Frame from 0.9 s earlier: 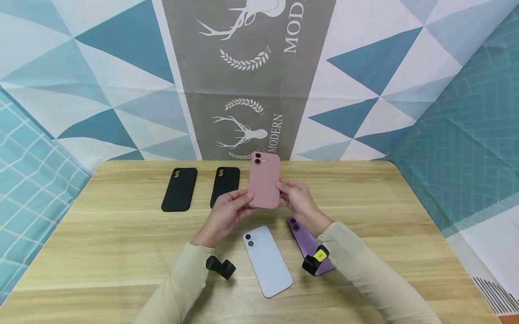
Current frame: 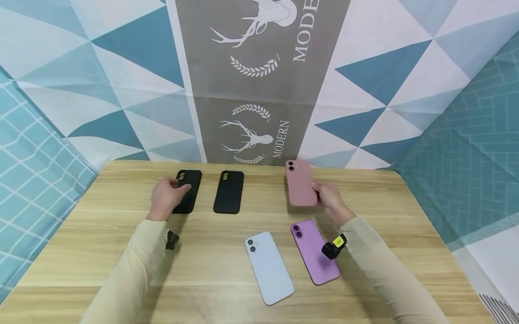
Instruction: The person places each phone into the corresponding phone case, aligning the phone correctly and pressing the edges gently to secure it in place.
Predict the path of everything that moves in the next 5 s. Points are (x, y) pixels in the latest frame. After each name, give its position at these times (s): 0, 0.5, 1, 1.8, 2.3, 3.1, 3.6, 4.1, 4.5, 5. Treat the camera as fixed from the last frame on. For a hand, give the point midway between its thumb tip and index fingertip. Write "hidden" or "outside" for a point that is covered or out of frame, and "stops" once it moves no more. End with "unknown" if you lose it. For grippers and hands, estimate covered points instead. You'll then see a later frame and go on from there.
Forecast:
phone in pink case: (300, 183) (311, 182) (312, 184) stops
left hand: (176, 184) (175, 189) (173, 190) (172, 191) (167, 192) stops
right hand: (309, 185) (319, 183) (321, 185) (320, 184) (319, 189) (322, 196) (316, 211) (302, 236) (305, 234) (309, 230)

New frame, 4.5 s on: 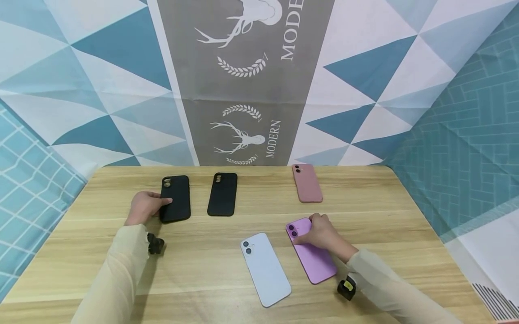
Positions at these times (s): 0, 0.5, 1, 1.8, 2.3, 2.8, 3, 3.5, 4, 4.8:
black phone case: (175, 198) (176, 199) (179, 199) (184, 201) (188, 201) (193, 203) (197, 204) (206, 204) (214, 203) (230, 202)
purple phone: (311, 250) (311, 249) (311, 243) (309, 235) (306, 231) (304, 228) (303, 227) (300, 223) (297, 221) (293, 218)
left hand: (158, 200) (158, 201) (159, 200) (165, 202) (170, 202) (176, 204) (178, 204) (189, 203) (197, 202) (212, 203)
right hand: (300, 234) (304, 229) (309, 219) (308, 211) (305, 208) (303, 207) (302, 206) (301, 202) (299, 200) (295, 197)

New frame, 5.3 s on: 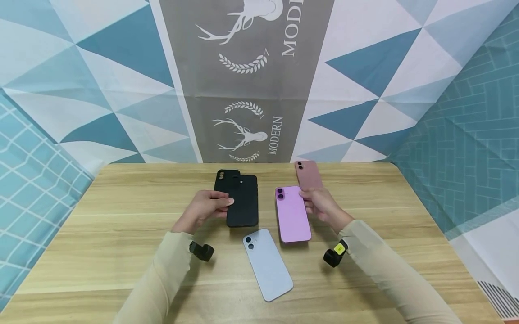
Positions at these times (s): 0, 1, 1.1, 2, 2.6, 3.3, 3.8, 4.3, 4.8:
black phone case: (242, 201) (257, 203) (258, 202) (268, 204) (273, 206) (278, 209) stops
left hand: (225, 201) (241, 203) (242, 204) (253, 205) (258, 206) (262, 209) stops
right hand: (294, 194) (292, 191) (292, 191) (290, 190) (288, 189) (287, 190) (287, 189) (287, 189) (283, 191)

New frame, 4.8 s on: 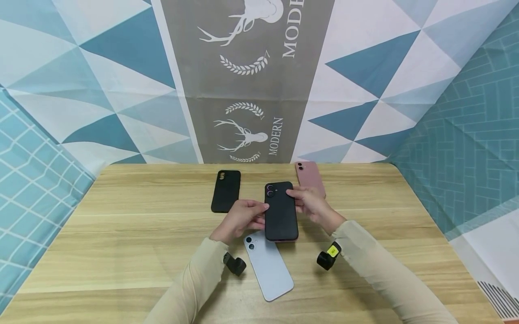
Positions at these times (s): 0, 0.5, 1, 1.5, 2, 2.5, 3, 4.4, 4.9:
black phone case: (281, 211) (286, 216) (285, 225) (286, 227) (281, 217) (267, 198) (261, 189) (254, 188) (253, 189)
left hand: (264, 210) (261, 201) (264, 205) (264, 207) (256, 202) (237, 191) (230, 188) (224, 193) (224, 193)
right hand: (283, 191) (281, 193) (273, 199) (271, 201) (275, 196) (283, 197) (275, 210) (273, 196) (274, 196)

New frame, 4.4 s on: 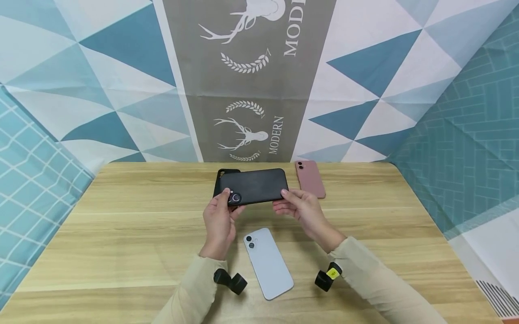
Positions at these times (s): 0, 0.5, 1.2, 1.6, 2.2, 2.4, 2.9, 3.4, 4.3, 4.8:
black phone case: (255, 187) (254, 187) (260, 189) (259, 190) (259, 190) (258, 191) (262, 199) (270, 213) (273, 227) (269, 220)
left hand: (224, 192) (224, 191) (246, 196) (244, 198) (247, 198) (245, 200) (247, 201) (257, 211) (265, 222) (259, 215)
right hand: (274, 195) (274, 195) (271, 197) (273, 195) (273, 193) (271, 194) (284, 188) (280, 181) (271, 199) (277, 192)

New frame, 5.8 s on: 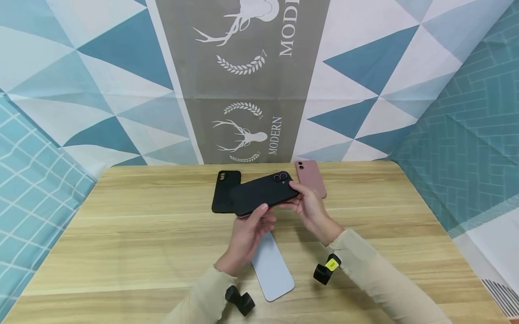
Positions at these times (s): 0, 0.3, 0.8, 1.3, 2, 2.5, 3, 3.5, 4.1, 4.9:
black phone case: (263, 193) (259, 194) (255, 193) (249, 194) (245, 195) (249, 193) (254, 187) (258, 187) (264, 184) (272, 183)
left hand: (262, 206) (264, 203) (259, 204) (264, 198) (259, 203) (260, 201) (245, 196) (248, 197) (244, 199) (248, 201)
right hand: (283, 183) (279, 186) (280, 193) (272, 196) (269, 196) (274, 195) (277, 188) (258, 198) (261, 196) (258, 199)

